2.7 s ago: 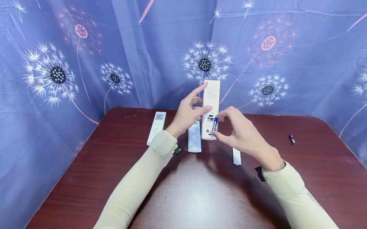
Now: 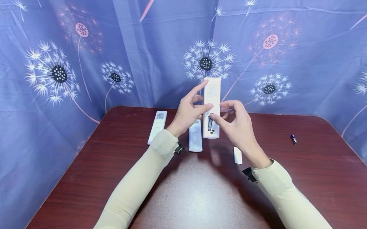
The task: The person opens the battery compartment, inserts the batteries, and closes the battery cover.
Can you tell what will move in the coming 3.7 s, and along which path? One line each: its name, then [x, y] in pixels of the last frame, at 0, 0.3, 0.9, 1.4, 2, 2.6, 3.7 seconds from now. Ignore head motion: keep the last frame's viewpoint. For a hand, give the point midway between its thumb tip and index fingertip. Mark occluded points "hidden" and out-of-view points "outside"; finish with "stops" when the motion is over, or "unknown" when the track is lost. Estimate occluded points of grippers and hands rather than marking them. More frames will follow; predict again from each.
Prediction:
right hand: [219, 110] [219, 104] [219, 104] [220, 104] [220, 104] [221, 104] [230, 103]

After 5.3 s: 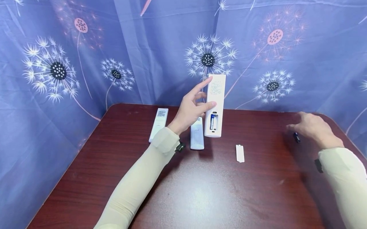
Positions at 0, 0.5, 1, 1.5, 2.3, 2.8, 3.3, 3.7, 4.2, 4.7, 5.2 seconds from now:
blue and silver battery: [296, 137] [296, 137] [297, 137] [297, 137] [276, 119] [252, 110] [230, 113] [225, 117] [222, 120] stops

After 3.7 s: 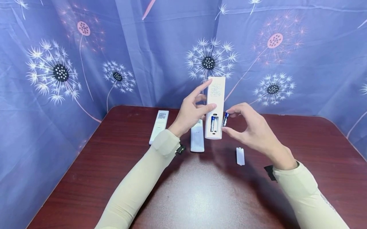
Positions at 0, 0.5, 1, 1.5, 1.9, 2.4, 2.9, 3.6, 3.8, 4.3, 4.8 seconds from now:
blue and silver battery: [225, 120] [222, 122] [221, 121] [220, 121] [216, 123] [216, 124] [217, 128] [215, 130] [215, 130] [216, 124] [217, 124]
right hand: [228, 122] [226, 125] [225, 124] [224, 123] [222, 125] [219, 125] [221, 128] [219, 134] [219, 136] [221, 126] [222, 119]

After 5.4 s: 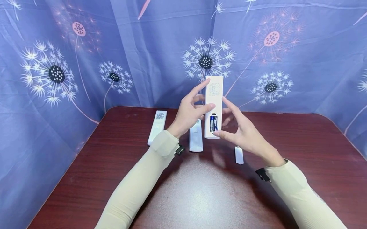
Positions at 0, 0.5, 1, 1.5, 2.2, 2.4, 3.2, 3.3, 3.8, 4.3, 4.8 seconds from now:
right hand: [221, 116] [223, 115] [222, 114] [222, 114] [230, 109] [233, 110] [233, 130] [232, 133] [237, 151] [241, 157] [239, 153]

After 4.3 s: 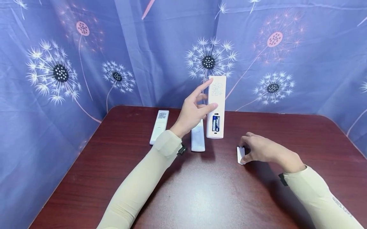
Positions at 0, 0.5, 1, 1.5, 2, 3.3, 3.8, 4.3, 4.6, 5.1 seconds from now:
white battery cover: [241, 155] [239, 152] [237, 151] [241, 135] [233, 125] [220, 124] stops
right hand: [243, 157] [241, 154] [238, 148] [245, 130] [239, 121] [225, 119] stops

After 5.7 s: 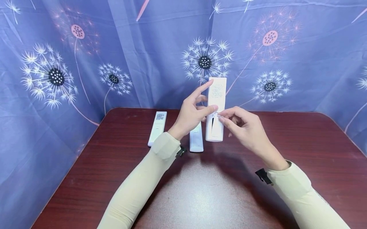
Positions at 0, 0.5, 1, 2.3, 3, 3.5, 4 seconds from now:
right hand: [222, 118] [221, 119] [223, 114] [227, 107] stops

